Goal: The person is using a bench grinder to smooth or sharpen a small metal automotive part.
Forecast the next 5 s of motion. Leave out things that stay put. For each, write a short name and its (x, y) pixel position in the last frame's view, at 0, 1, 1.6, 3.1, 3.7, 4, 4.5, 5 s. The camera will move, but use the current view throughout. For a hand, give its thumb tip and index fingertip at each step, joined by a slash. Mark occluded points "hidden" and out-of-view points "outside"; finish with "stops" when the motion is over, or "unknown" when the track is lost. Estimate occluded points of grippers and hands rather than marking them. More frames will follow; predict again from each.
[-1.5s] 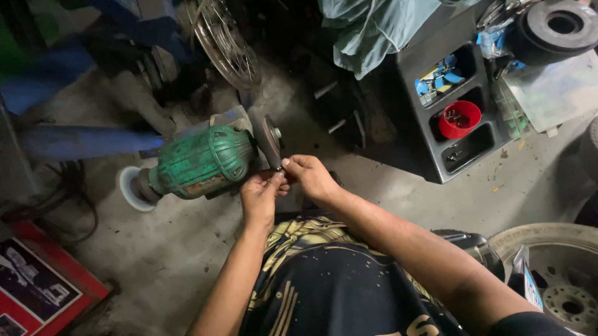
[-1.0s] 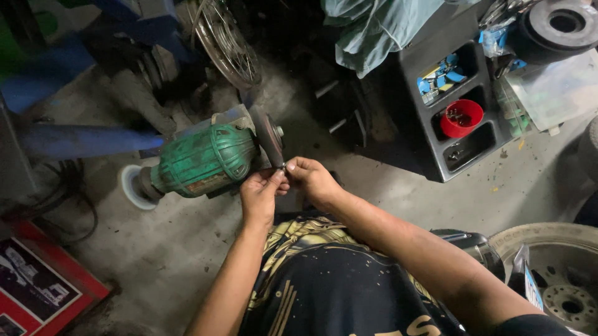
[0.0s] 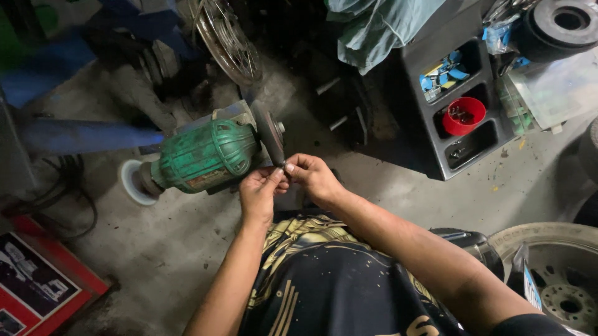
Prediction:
right hand: (287, 166)/(285, 171) (283, 166)/(284, 171) (293, 176)/(295, 172) (284, 165)/(285, 168) (286, 166)/(288, 170) (286, 162)/(287, 166) (284, 161)/(285, 167) (287, 166)/(287, 171)

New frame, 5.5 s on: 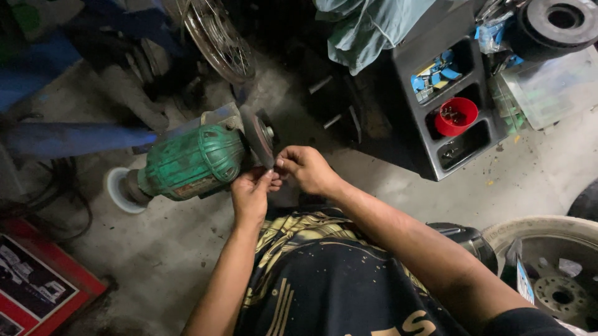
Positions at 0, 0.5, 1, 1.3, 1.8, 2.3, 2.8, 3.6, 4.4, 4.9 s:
small metal bolt: (275, 166) (275, 172) (276, 165) (273, 167) (276, 171) (276, 165) (275, 172) (281, 182) (449, 152) hidden
left hand: (270, 172)/(274, 171) (269, 177)/(272, 173) (270, 168)/(276, 171) (267, 170)/(273, 171) (273, 176)/(278, 180) (270, 169)/(277, 171) (271, 176)/(274, 176) (276, 187)/(277, 182) (314, 186)/(312, 180) (311, 194)/(311, 188)
right hand: (278, 162)/(279, 167) (280, 169)/(282, 174) (279, 160)/(280, 165) (277, 162)/(279, 165) (282, 169)/(281, 172) (279, 161)/(278, 165) (282, 172)/(282, 175) (289, 184)/(285, 182) (455, 152)/(459, 150) (450, 114)/(453, 112)

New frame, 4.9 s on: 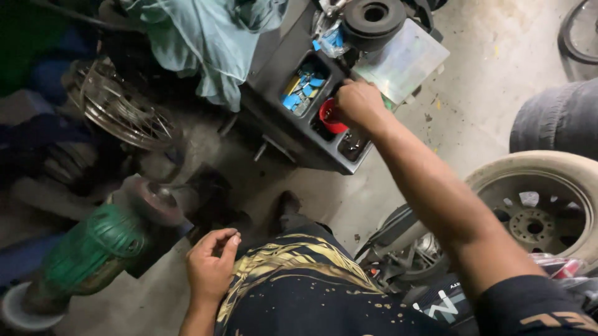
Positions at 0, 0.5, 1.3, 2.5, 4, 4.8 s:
small metal bolt: hidden hidden hidden (203, 230) (194, 221) (194, 220)
left hand: (235, 236)/(233, 231) (229, 241)/(228, 237) (232, 240)/(229, 235) (203, 234)/(204, 228) (193, 224)/(197, 221) (193, 225)/(196, 222)
right hand: (341, 106)/(344, 103) (345, 101)/(346, 98) (342, 102)/(340, 98) (204, 229)/(207, 230) (193, 218)/(198, 219) (193, 215)/(200, 220)

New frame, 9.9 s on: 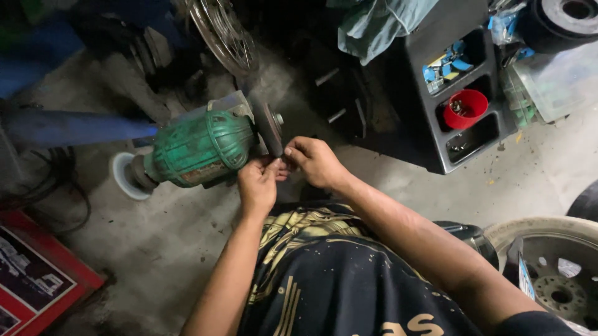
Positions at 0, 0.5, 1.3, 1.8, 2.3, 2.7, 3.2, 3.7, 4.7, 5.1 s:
left hand: (277, 158)/(282, 159) (285, 168)/(285, 166) (280, 161)/(283, 160) stops
right hand: (287, 150)/(288, 157) (295, 161)/(293, 161) (287, 155)/(286, 161) (286, 154)/(287, 161) (287, 154)/(288, 163) (287, 148)/(286, 163) (289, 147)/(286, 162) (288, 150)/(288, 160) stops

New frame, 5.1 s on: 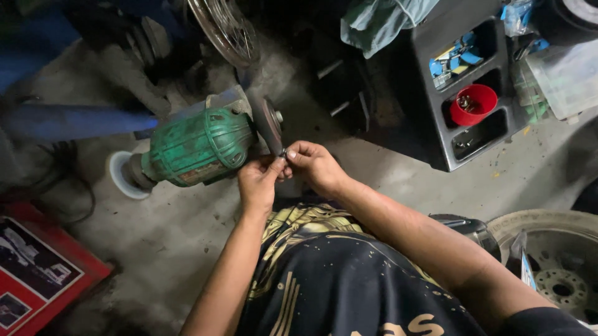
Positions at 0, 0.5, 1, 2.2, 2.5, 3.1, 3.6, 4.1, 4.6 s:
small metal bolt: (284, 153) (285, 152) (283, 155) (321, 158) (473, 151) hidden hidden hidden hidden
small metal bolt: hidden hidden hidden hidden hidden hidden (479, 102) (286, 164) (268, 148)
left hand: (282, 159)/(286, 161) (284, 160)/(287, 164) (280, 160)/(282, 163) (278, 165)/(277, 163) (274, 167)/(274, 166) (288, 176)/(289, 174) (293, 181)/(296, 177) (283, 170)/(287, 166) (263, 152)/(269, 152)
right hand: (289, 153)/(287, 159) (291, 149)/(288, 160) (287, 156)/(286, 160) (321, 169)/(325, 163) (475, 158)/(478, 154) (466, 102)/(473, 98) (485, 113)/(485, 101) (294, 164)/(295, 164) (273, 144)/(275, 149)

